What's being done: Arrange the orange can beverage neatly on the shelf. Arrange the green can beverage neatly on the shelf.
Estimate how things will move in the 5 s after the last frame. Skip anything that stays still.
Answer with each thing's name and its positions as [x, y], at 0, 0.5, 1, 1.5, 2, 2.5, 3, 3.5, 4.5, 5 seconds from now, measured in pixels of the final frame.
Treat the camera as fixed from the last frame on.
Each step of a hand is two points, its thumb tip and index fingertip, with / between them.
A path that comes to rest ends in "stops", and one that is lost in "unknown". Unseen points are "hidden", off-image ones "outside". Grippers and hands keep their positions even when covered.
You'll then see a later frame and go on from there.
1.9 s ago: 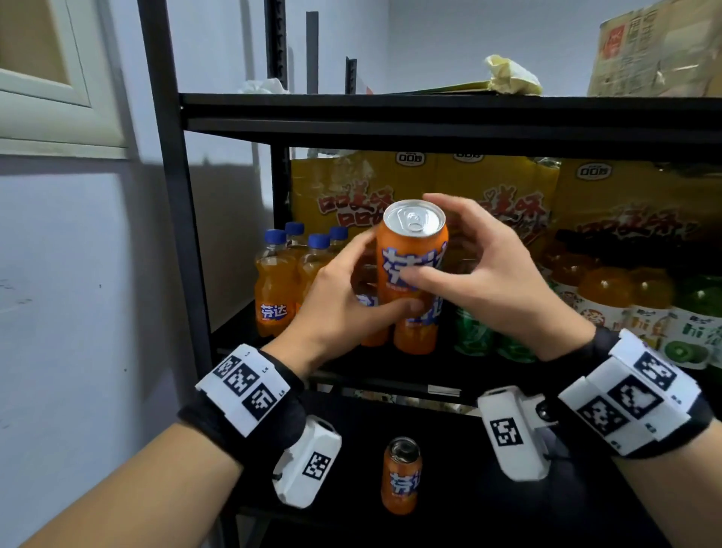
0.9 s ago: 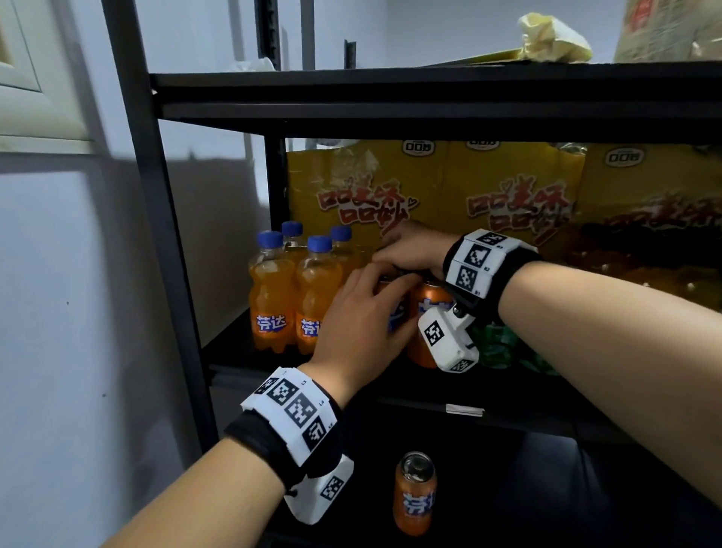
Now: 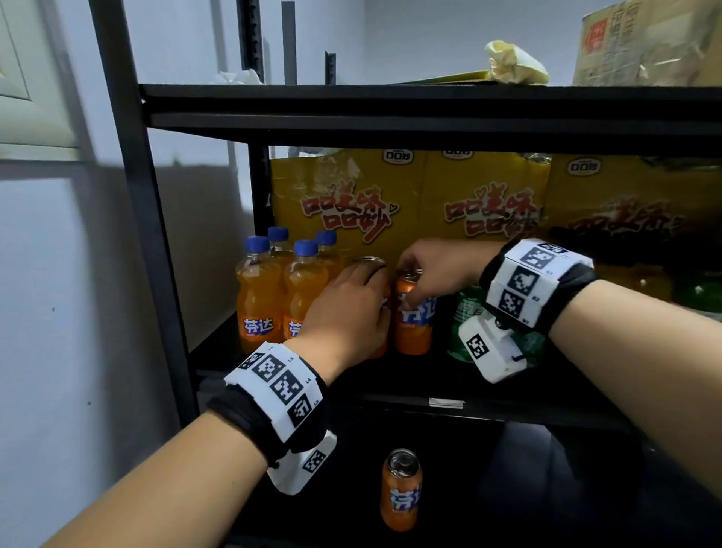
orange Fanta can: [414, 313] [407, 298] [418, 280] stops
green Sprite can: [465, 320] [465, 320] [465, 320] [499, 314] [477, 327] [481, 321] [491, 317] [501, 319] [493, 322] [497, 325]
left hand: [386, 303]/[386, 261] [387, 309]/[384, 272] [470, 317]/[445, 273] [487, 327]/[468, 302] [444, 307]/[433, 295] [436, 310]/[416, 286] [432, 309]/[431, 304] [444, 312]/[426, 298] [439, 320]/[421, 303] [462, 320]/[421, 300]
right hand: [398, 306]/[398, 281] [397, 286]/[396, 254] [483, 279]/[491, 275] [490, 328]/[506, 312] [442, 336]/[455, 299] [447, 341]/[442, 311] [454, 336]/[457, 309] [458, 332]/[454, 309] [453, 331]/[452, 305] [452, 337]/[460, 301]

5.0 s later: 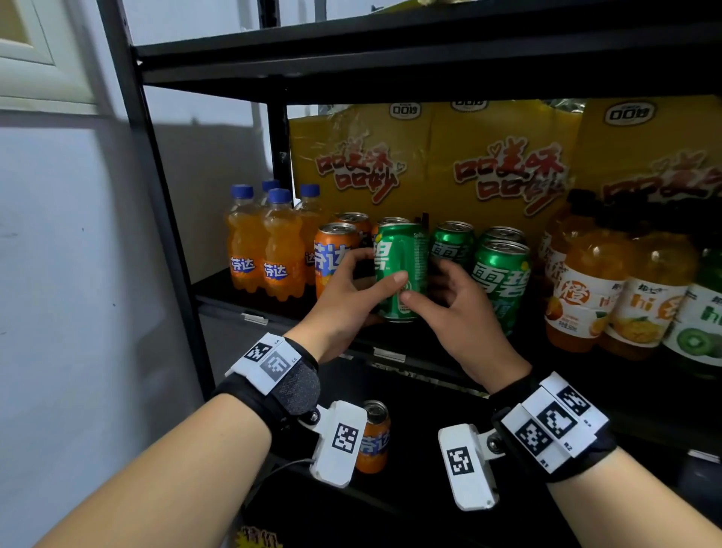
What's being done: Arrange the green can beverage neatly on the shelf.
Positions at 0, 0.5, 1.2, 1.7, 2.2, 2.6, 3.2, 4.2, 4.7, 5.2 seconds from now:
green Sprite can: [400, 271] [400, 272] [406, 259] [396, 272] [413, 269] [420, 275] [407, 287] [428, 273] [432, 268] [432, 268]
left hand: [406, 273]/[385, 255] [389, 268]/[396, 261] [391, 241]/[408, 256] [409, 255]/[395, 266] [416, 312]/[399, 236] [418, 310]/[391, 235] [416, 293]/[404, 228] [436, 272]/[397, 215] [483, 294]/[488, 277] [507, 318]/[483, 281]
right hand: [398, 290]/[413, 256] [398, 289]/[410, 255] [425, 233]/[413, 263] [435, 228]/[425, 251] [398, 307]/[416, 238] [396, 310]/[432, 244] [390, 270]/[422, 231] [471, 288]/[525, 249] [499, 270]/[501, 256] [501, 287]/[501, 274]

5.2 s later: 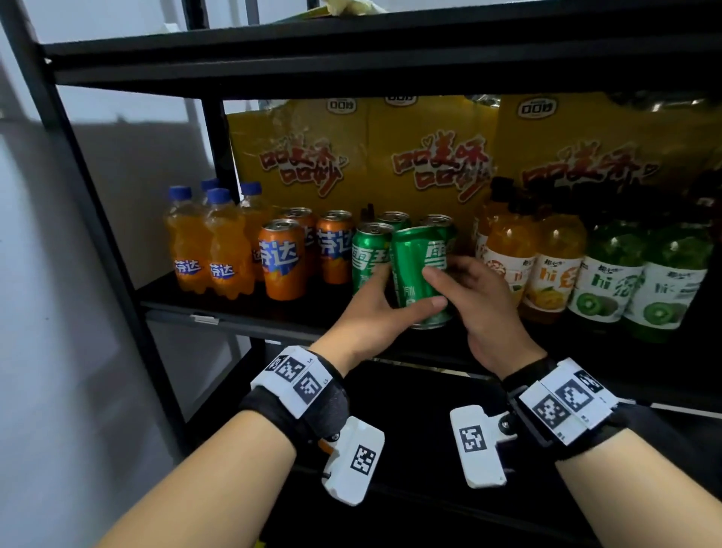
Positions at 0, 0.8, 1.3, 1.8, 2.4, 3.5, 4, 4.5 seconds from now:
green Sprite can: [422, 277] [418, 267] [422, 271] [425, 272] [424, 273] [432, 280] [432, 293] [428, 270]
left hand: [436, 298]/[416, 266] [424, 284]/[409, 248] [424, 287]/[406, 246] [422, 285]/[410, 259] [431, 287]/[420, 266] [440, 301]/[427, 276] [433, 262]/[442, 291] [437, 300]/[433, 267]
right hand: [429, 271]/[432, 259] [434, 269]/[432, 254] [436, 267]/[431, 254] [434, 268]/[429, 253] [434, 267]/[430, 255] [437, 264]/[439, 247] [441, 248]/[427, 272] [426, 257]/[440, 249]

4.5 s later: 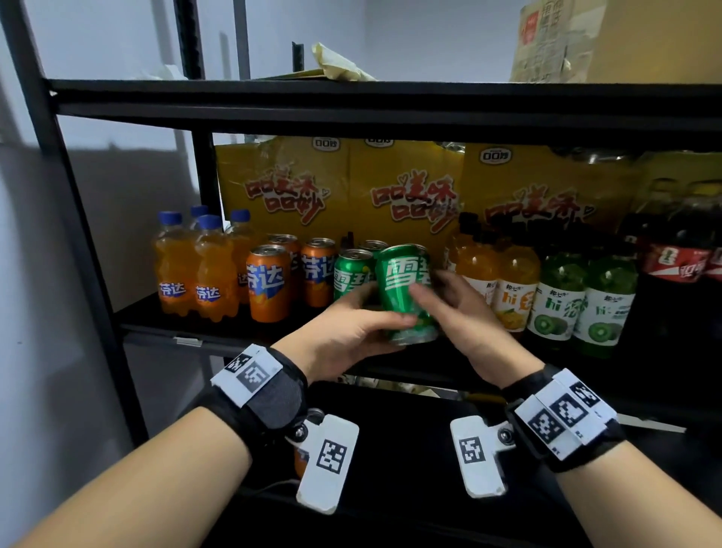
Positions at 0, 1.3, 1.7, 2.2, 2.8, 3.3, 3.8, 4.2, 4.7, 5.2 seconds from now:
green Sprite can: [354, 279] [353, 283] [361, 288] [360, 288] [365, 317] stops
green Sprite can: [407, 294] [401, 290] [395, 288] [388, 285] [399, 302] stops
green Sprite can: [412, 252] [412, 252] [412, 252] [412, 252] [419, 227] [425, 206] [387, 250] [395, 262] stops
left hand: [416, 320]/[412, 291] [360, 289]/[323, 264] [373, 308]/[344, 276] [378, 322]/[355, 285] [355, 328]/[347, 319] [342, 313]/[344, 296] [393, 255]/[393, 239] [414, 276]/[397, 242] [410, 275]/[400, 246] [401, 276]/[396, 247]
right hand: [406, 281]/[417, 275] [384, 284]/[406, 255] [387, 284]/[406, 254] [383, 268]/[405, 247] [394, 256]/[405, 259] [413, 169]/[435, 171] [384, 195]/[388, 212] [381, 244]/[401, 224] [388, 246]/[401, 232] [390, 248]/[400, 235]

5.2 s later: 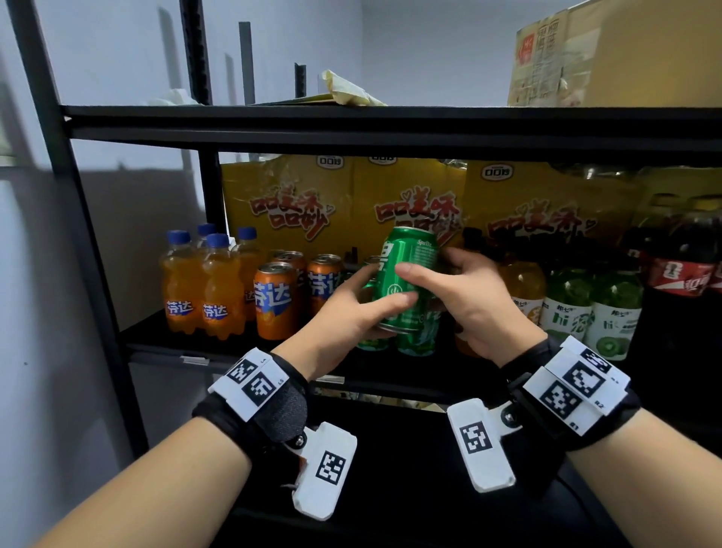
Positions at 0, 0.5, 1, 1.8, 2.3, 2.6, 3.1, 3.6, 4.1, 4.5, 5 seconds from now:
green Sprite can: [373, 340] [373, 340] [373, 340] [373, 340] [373, 340] [373, 340] [373, 340] [373, 340] [367, 303] stops
green Sprite can: [406, 280] [409, 277] [404, 269] [414, 261] [399, 265] [394, 273] [416, 224] [417, 249] hidden hidden hidden
left hand: [411, 293]/[404, 265] [418, 295]/[400, 260] [424, 302]/[402, 261] [393, 225]/[429, 269] [407, 304]/[404, 242] [393, 293]/[375, 220] [386, 257]/[353, 228] [393, 320]/[362, 278] [389, 328]/[370, 299] stops
right hand: [398, 266]/[408, 253] [403, 261]/[413, 244] [400, 255]/[410, 237] [430, 212]/[418, 263] [395, 275]/[403, 225] [389, 303]/[405, 240] [402, 223]/[426, 185] [398, 250]/[417, 223] [396, 276]/[411, 279] [379, 279]/[369, 245] [388, 275]/[398, 275]

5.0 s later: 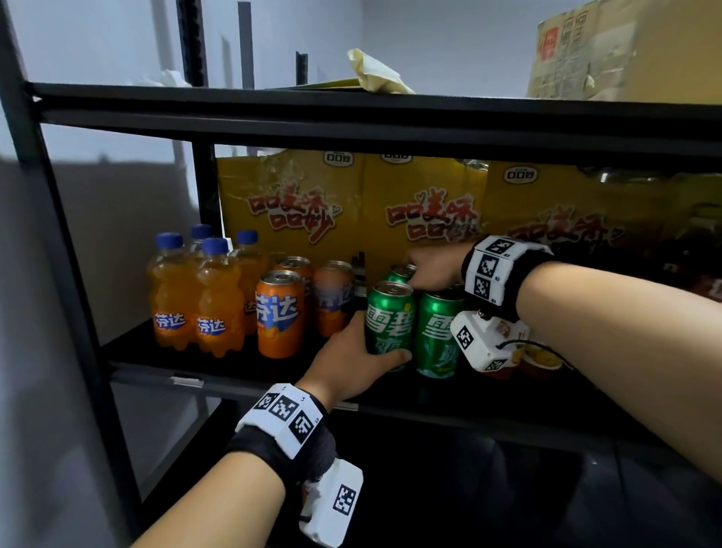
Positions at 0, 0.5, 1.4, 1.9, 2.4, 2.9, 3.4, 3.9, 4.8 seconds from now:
green Sprite can: [389, 324] [395, 327] [410, 371] stops
green Sprite can: [403, 276] [423, 213] [438, 277] [437, 282] [433, 285] [432, 287] [431, 294] [436, 286] [434, 284]
left hand: [410, 352]/[384, 314] [403, 312]/[380, 291] [444, 285]/[422, 249] [456, 302]/[433, 266] [445, 307]/[432, 268] [442, 313]/[436, 274] [445, 315]/[437, 273] [441, 304]/[439, 266] [437, 311]/[438, 269]
right hand: [404, 286]/[413, 286] [423, 191]/[441, 179] [435, 255]/[435, 237] [431, 266]/[438, 244] [432, 268]/[433, 254] [431, 268]/[435, 251] [431, 276]/[437, 255] [439, 270]/[442, 252] [435, 266]/[439, 250]

